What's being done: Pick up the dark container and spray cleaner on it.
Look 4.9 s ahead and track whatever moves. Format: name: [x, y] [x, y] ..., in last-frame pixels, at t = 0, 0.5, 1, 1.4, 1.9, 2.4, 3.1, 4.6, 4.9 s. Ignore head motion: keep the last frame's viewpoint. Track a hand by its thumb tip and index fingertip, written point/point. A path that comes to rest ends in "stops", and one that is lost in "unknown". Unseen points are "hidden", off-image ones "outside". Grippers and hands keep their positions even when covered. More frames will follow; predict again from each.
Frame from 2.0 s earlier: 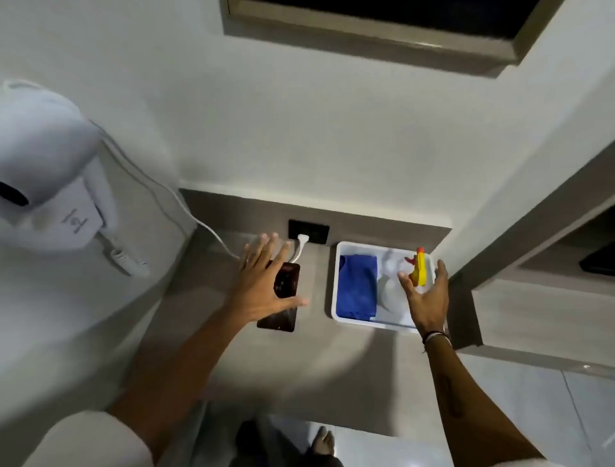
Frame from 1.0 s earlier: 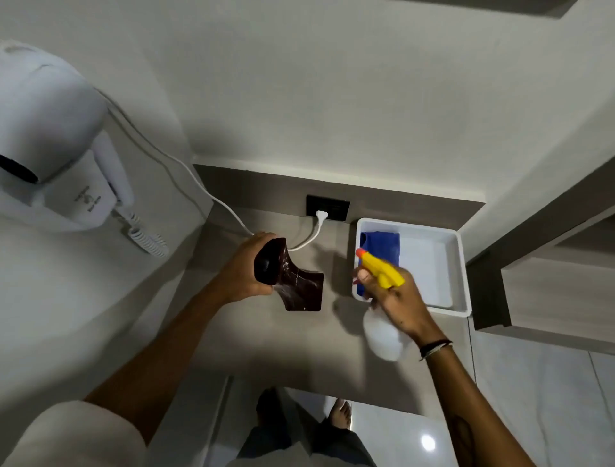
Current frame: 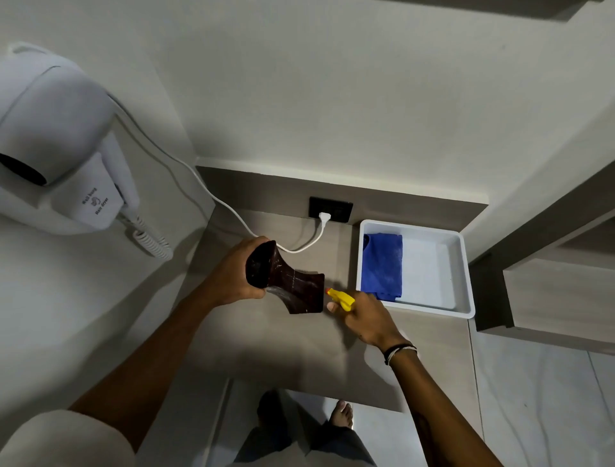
dark red vase-shaped container: [286, 279] [274, 281] [274, 276] [277, 278] [274, 281] [268, 284] [274, 287] [299, 277] [302, 276]
spray bottle with yellow trigger head: [369, 333] [360, 337] [335, 322] [363, 329] [343, 333] [333, 327] [358, 339] [434, 254] [434, 264]
left hand: [268, 295]/[270, 242] [263, 265]/[249, 241] [264, 299]/[265, 244] [253, 298]/[253, 245] [261, 265]/[250, 261] [251, 314]/[248, 253] [261, 267]/[247, 265] [289, 294]/[304, 241] [288, 293]/[307, 243]
right hand: [328, 302]/[342, 313] [320, 300]/[321, 299] [293, 286]/[294, 281] [323, 294]/[333, 300] [301, 298]/[302, 291] [289, 294]/[287, 278] [318, 307]/[328, 312] [442, 236]/[441, 229] [444, 241]/[458, 227]

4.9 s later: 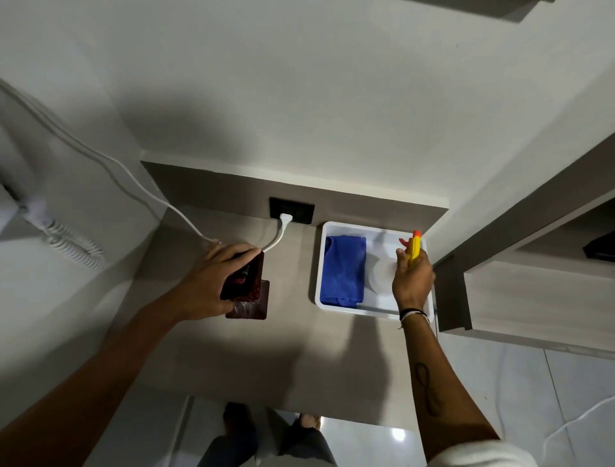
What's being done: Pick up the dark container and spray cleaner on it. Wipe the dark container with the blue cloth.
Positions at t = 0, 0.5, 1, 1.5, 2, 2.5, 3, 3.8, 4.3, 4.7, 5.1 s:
dark red vase-shaped container: [249, 286] [248, 285] [250, 280] [246, 283] [231, 301] [228, 305] [228, 307] [206, 307] [224, 308] [216, 297] [224, 299]
blue cloth: [343, 271] [343, 271] [343, 271] [346, 253] [296, 308] [199, 307] [188, 307] [280, 327] [276, 307] [233, 291] [223, 291]
left hand: [234, 305]/[257, 250] [260, 312]/[254, 248] [263, 303]/[252, 245] [244, 303]/[242, 246] [203, 334]/[196, 273] [196, 344]/[192, 286] [192, 345]/[186, 291] [195, 296]/[181, 253] [205, 327]/[205, 266] stops
right hand: [401, 247]/[416, 233] [333, 273]/[342, 244] [321, 277]/[333, 245] [353, 257]/[351, 251] [307, 319]/[302, 292] [217, 336]/[212, 296] [203, 350]/[194, 310] [285, 332]/[282, 304] [284, 318]/[284, 290] [237, 345]/[232, 291] [217, 335]/[222, 284]

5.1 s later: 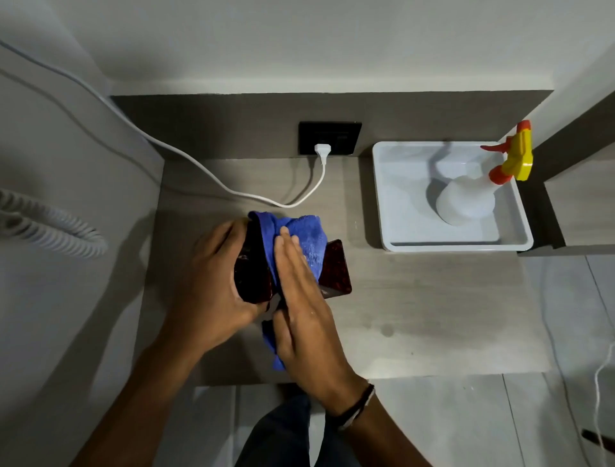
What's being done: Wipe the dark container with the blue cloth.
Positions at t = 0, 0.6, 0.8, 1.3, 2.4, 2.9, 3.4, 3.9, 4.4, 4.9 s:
dark red vase-shaped container: [288, 264] [303, 268] [277, 268] [293, 259] [278, 260] [276, 260] [284, 259] [276, 256] [306, 259] [312, 259]
blue cloth: [291, 252] [264, 251] [337, 248] [349, 261] [300, 247] [304, 244] [349, 264] [306, 243] [269, 250] [272, 245]
left hand: [272, 300]/[254, 227] [258, 302]/[238, 235] [258, 307]/[236, 233] [288, 327]/[248, 207] [259, 298]/[246, 228] [253, 300]/[239, 228] [276, 279]/[233, 191] [264, 291]/[248, 222] [285, 286]/[267, 237] [270, 284]/[248, 220]
right hand: [291, 312]/[284, 243] [279, 319]/[258, 253] [345, 302]/[330, 244] [362, 268]/[348, 235] [314, 304]/[298, 242] [314, 297]/[296, 241] [356, 279]/[342, 243] [318, 273]/[328, 213] [267, 300]/[277, 231] [279, 298]/[279, 233]

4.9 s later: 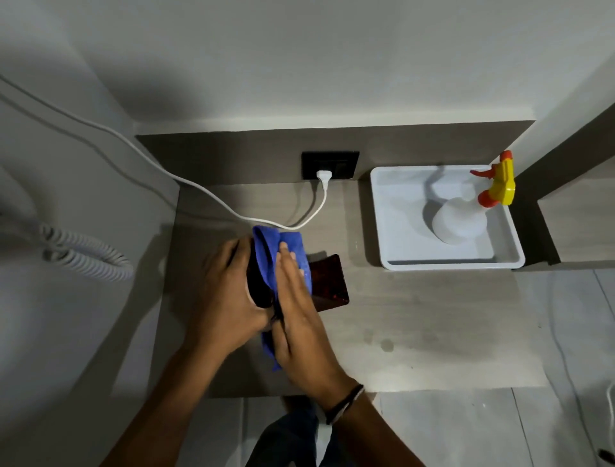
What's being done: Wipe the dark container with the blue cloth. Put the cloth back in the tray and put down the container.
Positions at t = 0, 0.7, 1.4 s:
dark red vase-shaped container: [313, 281] [306, 267] [328, 252]
blue cloth: [277, 270] [367, 272] [407, 211]
left hand: [276, 305]/[255, 247] [297, 304]/[284, 233] [367, 269]/[309, 224]
right hand: [284, 318]/[283, 258] [397, 301]/[385, 257] [386, 246]/[395, 203]

